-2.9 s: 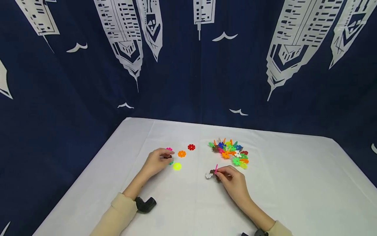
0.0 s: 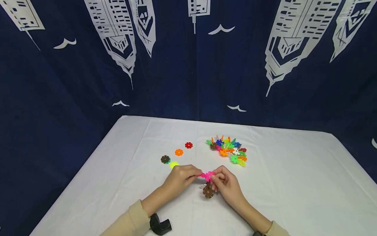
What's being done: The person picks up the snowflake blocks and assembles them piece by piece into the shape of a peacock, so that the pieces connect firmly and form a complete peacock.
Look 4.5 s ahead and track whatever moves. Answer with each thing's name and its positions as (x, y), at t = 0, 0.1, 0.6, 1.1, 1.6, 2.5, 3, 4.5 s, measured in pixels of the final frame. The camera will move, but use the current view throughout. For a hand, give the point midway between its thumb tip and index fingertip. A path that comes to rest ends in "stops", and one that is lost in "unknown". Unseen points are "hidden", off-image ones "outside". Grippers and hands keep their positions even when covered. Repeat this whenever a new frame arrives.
pink snowflake block: (203, 176) (204, 176) (206, 177) (200, 171) (205, 175) (206, 180) (205, 176) (202, 189)
left hand: (205, 175) (205, 176) (206, 177) (203, 172) (207, 176) (208, 182) (211, 178) (211, 181)

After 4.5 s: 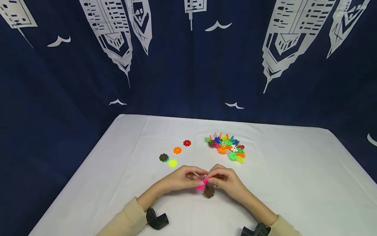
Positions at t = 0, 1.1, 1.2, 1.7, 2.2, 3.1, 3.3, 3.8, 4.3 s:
large multicolored snowflake block assembly: (226, 146) (226, 146) (226, 146) (226, 147) (219, 150) (206, 155) (205, 155) (204, 156) (208, 156)
small pink, brown and white block assembly: (208, 187) (204, 188) (203, 187) (204, 187) (201, 180) (178, 175) (182, 165) (194, 158) (196, 159)
pink snowflake block: (200, 186) (196, 185) (196, 185) (196, 185) (193, 182) (180, 167) (180, 156) (190, 151) (191, 154)
left hand: (209, 178) (206, 180) (206, 180) (206, 180) (203, 173) (186, 167) (185, 159) (194, 152) (195, 155)
right hand: (211, 180) (242, 142) (246, 137) (238, 141) (231, 142) (211, 142) (211, 144) (211, 151) (215, 152)

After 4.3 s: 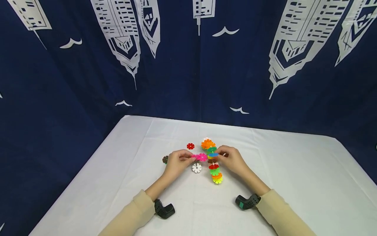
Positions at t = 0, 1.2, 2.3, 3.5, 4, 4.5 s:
large multicolored snowflake block assembly: (212, 160) (219, 174) (217, 178) (215, 178) (215, 177) (225, 166)
small pink, brown and white block assembly: (199, 163) (204, 177) (204, 181) (200, 180) (200, 178) (212, 166)
pink snowflake block: (195, 157) (200, 171) (198, 174) (197, 172) (197, 170) (210, 159)
left hand: (198, 158) (204, 173) (209, 175) (210, 175) (209, 173) (193, 159)
right hand: (219, 156) (226, 173) (223, 178) (223, 178) (221, 176) (232, 165)

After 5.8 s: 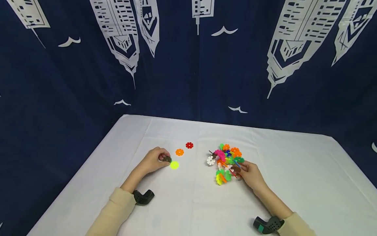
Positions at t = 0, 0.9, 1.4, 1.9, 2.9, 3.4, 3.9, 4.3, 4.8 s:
small pink, brown and white block assembly: (214, 157) (224, 155) stops
pink snowflake block: (218, 153) (232, 156) stops
brown snowflake block: (167, 159) (199, 181) (209, 194) (210, 192) (211, 188) (210, 188) (210, 189) (210, 188) (211, 181)
teal green snowflake block: (168, 160) (168, 160) (168, 160) (168, 159) (202, 185) (203, 186) (203, 187) (204, 187) (204, 183)
left hand: (173, 160) (202, 180) (174, 159) (172, 160) (205, 182) (205, 183) (206, 184) (207, 185) (207, 181)
right hand: (241, 166) (225, 177) (215, 192) (215, 189) (218, 189) (217, 190) (216, 191) (216, 191) (214, 185)

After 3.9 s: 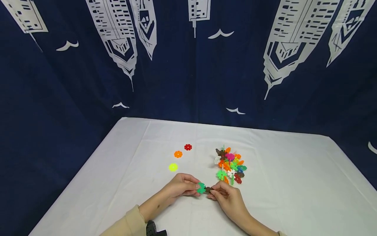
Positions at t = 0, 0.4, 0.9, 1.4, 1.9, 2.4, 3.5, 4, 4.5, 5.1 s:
brown snowflake block: (208, 190) (209, 189) (210, 182) (211, 189) (212, 187) (215, 185) hidden (213, 184) stops
neon yellow snowflake block: (173, 167) (173, 167) (173, 167) (175, 167) (176, 169) (198, 185) (201, 189) (200, 182) (204, 191) (205, 194)
left hand: (205, 185) (206, 186) (205, 182) (181, 165) (181, 170) (200, 186) (205, 190) (203, 182) (201, 178) (183, 158)
right hand: (215, 192) (215, 192) (212, 186) (212, 189) (211, 188) (213, 187) (212, 189) (216, 181) (215, 187) (214, 189)

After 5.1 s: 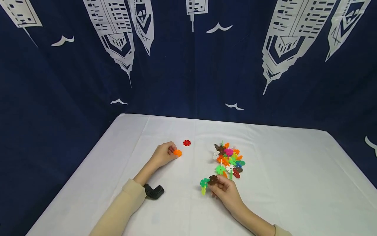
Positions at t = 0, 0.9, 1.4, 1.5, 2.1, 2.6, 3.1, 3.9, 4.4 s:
orange snowflake block: (177, 153) (197, 179) (198, 180) stops
left hand: (182, 155) (200, 180) (199, 179) (199, 179) (202, 179) (202, 182) (203, 181) stops

